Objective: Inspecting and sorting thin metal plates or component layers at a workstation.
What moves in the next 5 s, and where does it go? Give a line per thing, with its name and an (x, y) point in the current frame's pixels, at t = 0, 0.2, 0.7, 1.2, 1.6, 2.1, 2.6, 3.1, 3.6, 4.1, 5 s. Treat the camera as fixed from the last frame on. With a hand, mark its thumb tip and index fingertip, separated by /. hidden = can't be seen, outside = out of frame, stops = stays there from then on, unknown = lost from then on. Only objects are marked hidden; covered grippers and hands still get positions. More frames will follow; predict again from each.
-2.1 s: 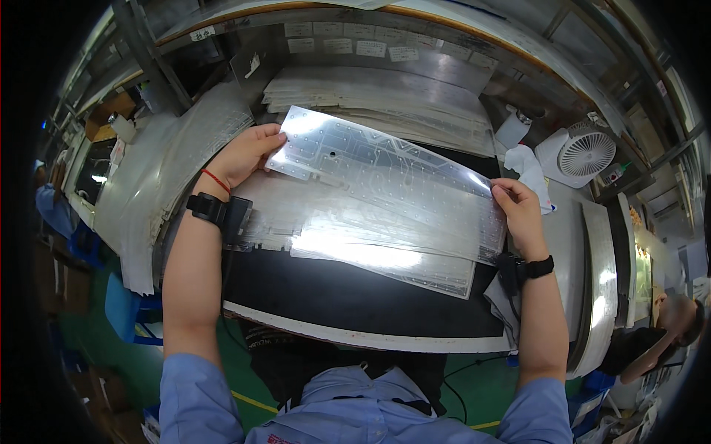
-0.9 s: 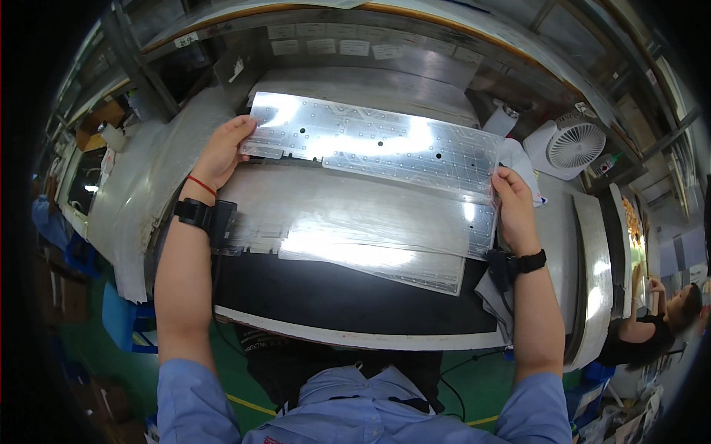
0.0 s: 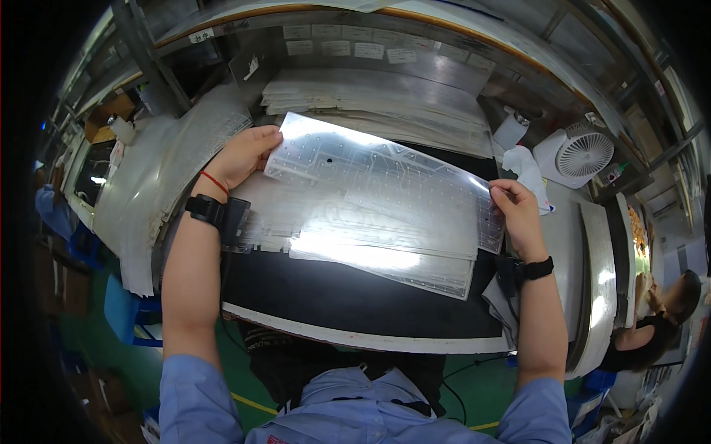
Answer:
clear circuit film sheet: (383, 181) (381, 173) (387, 137) (377, 102) (377, 102) (377, 102) (377, 102) hidden hidden hidden hidden
clear circuit film sheet: hidden hidden hidden (359, 208) (363, 216) (370, 208) (395, 164) (391, 144) (388, 162) (393, 136) (382, 136)
left hand: (280, 133)/(290, 141) (278, 129)/(287, 135) (261, 115)/(272, 117) (252, 110)/(266, 112) (256, 107)/(253, 98) (256, 113)/(267, 110) (280, 134)/(288, 136) (269, 121)/(277, 123) stops
right hand: (494, 189)/(491, 185) (494, 189)/(490, 183) (507, 180)/(497, 179) (474, 209)/(475, 185) (475, 204)/(478, 177) (492, 188)/(488, 184) (513, 179)/(507, 178) (507, 181)/(500, 181) (514, 188)/(509, 180) (512, 180)/(506, 176) (485, 195)/(490, 181)

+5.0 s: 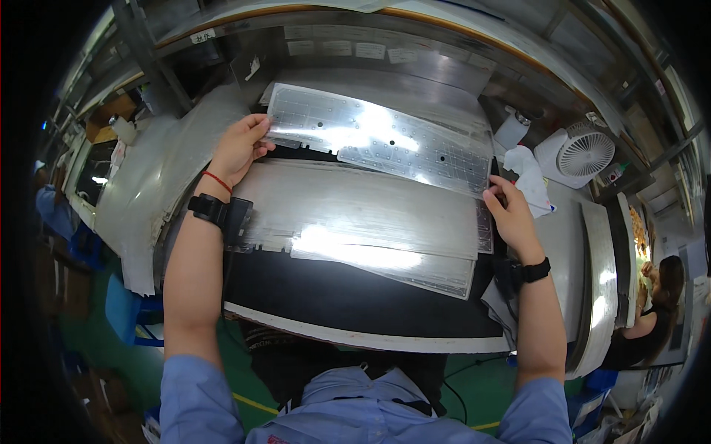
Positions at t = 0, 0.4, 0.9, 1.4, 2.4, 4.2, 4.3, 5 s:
clear circuit film sheet: (382, 137) (381, 135) (377, 100) (377, 100) hidden hidden hidden hidden
clear circuit film sheet: (371, 213) (372, 218) (379, 202) (388, 170) (391, 163) (378, 103) stops
clear circuit film sheet: hidden hidden hidden hidden hidden (365, 216) (365, 216) (390, 165)
left hand: (266, 120)/(273, 122) (264, 120)/(271, 121) (255, 107)/(268, 104) (277, 129)/(286, 136) (268, 130)/(275, 126) (261, 116)/(271, 111) (261, 116)/(271, 112) (277, 131)/(285, 137)
right hand: (485, 194)/(490, 180) (478, 205)/(479, 186) (490, 193)/(487, 185) (497, 186)/(495, 177) (517, 186)/(513, 180) (477, 201)/(472, 187) (478, 199)/(474, 187) (509, 181)/(504, 175)

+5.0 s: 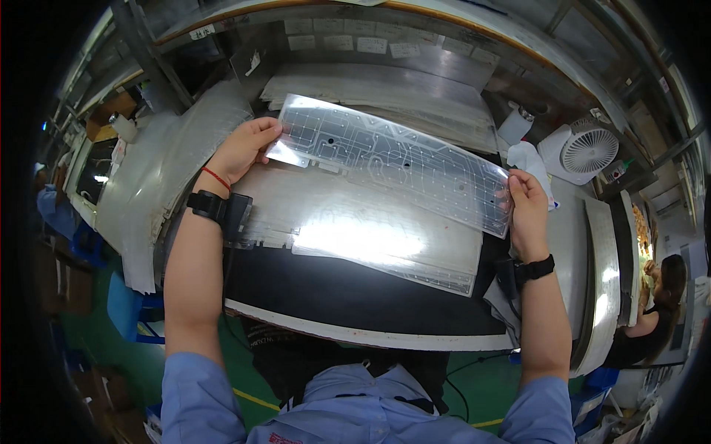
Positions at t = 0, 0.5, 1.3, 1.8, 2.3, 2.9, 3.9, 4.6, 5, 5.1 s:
clear circuit film sheet: (393, 160) (392, 136) (394, 151) (393, 162) (398, 187) (401, 170) (391, 134) (380, 98) stops
left hand: (279, 126)/(288, 132) (270, 117)/(277, 118) (270, 118)/(277, 105) (269, 116)/(275, 113) (273, 123)/(281, 121) (282, 130)/(291, 123) (268, 114)/(276, 117) (257, 107)/(266, 100) (260, 109)/(270, 105) (260, 109)/(272, 108)
right hand: (513, 178)/(508, 172) (511, 179)/(508, 175) (522, 183)/(519, 176) (522, 178)/(521, 172) (515, 179)/(512, 169) (514, 179)/(513, 169) (514, 176)/(503, 179) (469, 219)/(472, 198) (479, 202)/(480, 194) (489, 192)/(488, 187)

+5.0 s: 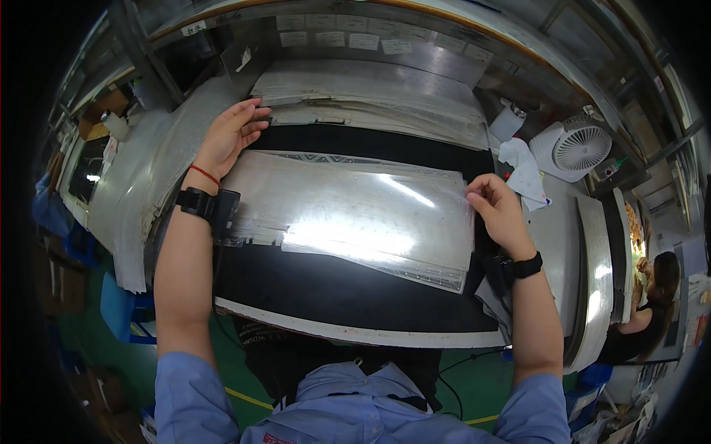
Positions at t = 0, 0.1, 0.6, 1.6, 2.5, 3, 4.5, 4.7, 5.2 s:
clear circuit film sheet: (351, 204) (361, 203) (379, 172) (385, 144) (366, 185) stops
left hand: (250, 106)/(260, 101) (251, 105)/(262, 104) (261, 110)/(276, 121) (258, 112)/(266, 110) (266, 129)/(270, 129) stops
right hand: (471, 199)/(471, 190) (480, 188)/(479, 183) (501, 177)/(501, 171) (510, 173)/(511, 159) (462, 218)/(466, 213) stops

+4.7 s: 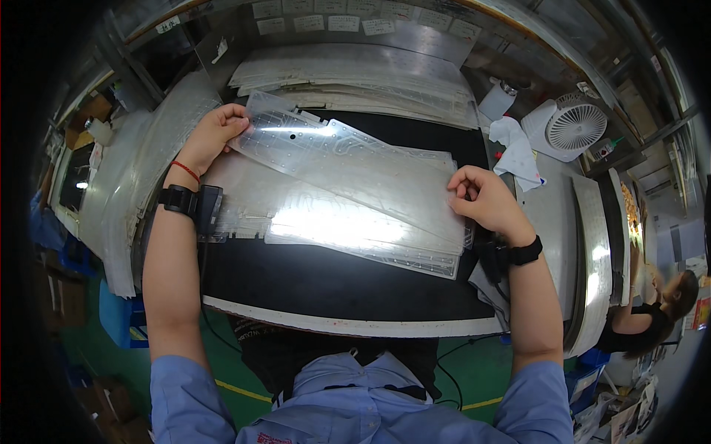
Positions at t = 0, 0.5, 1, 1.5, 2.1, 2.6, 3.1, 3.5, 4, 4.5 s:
clear circuit film sheet: (352, 172) (352, 173) (352, 172) (354, 166) (360, 157) (359, 158) (356, 157) (360, 122) (363, 120) (365, 145)
left hand: (247, 119)/(250, 119) (247, 120)/(251, 118) (246, 119)/(249, 119) (245, 119)/(250, 116) (240, 113)/(245, 110) (240, 115)/(243, 113) (237, 116)/(242, 113) (230, 106)/(235, 104) (229, 101)/(237, 102) (240, 108)/(245, 109)
right hand: (455, 205)/(456, 193) (453, 202)/(456, 191) (448, 202)/(453, 192) (474, 169)/(470, 184) (408, 256)/(396, 236) (430, 219)/(442, 190) (451, 189)/(458, 181) (495, 151)/(484, 159) (493, 153)/(486, 157) (470, 166)/(481, 147)

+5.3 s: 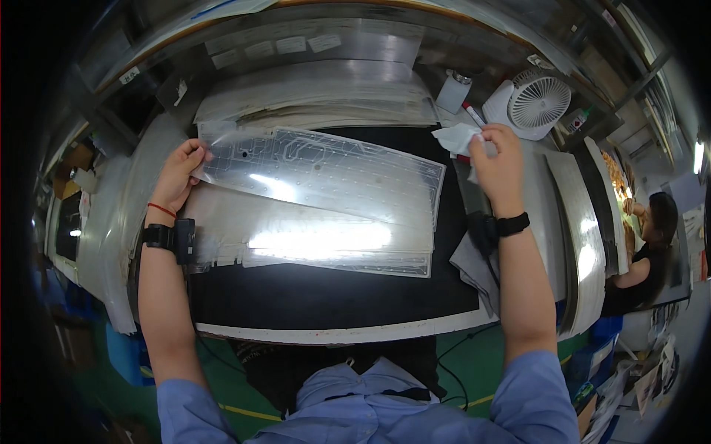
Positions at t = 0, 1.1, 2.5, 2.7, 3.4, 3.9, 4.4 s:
clear circuit film sheet: (320, 170) (316, 178) (313, 144) (303, 135) (292, 96) stops
clear circuit film sheet: hidden hidden (310, 213) (310, 213) (314, 211) (331, 180) (334, 148)
white wiping cloth: (462, 140) (448, 167) hidden hidden (460, 151) stops
left hand: (202, 148)/(206, 147) (206, 150)/(210, 150) (204, 139)/(210, 136) (194, 137)/(201, 132) (189, 132)/(201, 126) (208, 142)/(224, 150) (209, 148)/(213, 147)
right hand: (476, 137)/(481, 138) (420, 201)/(407, 196) (456, 145)/(457, 125) (456, 142)/(457, 123) (425, 180)/(423, 168) (453, 146)/(450, 143) (475, 137)/(470, 132)

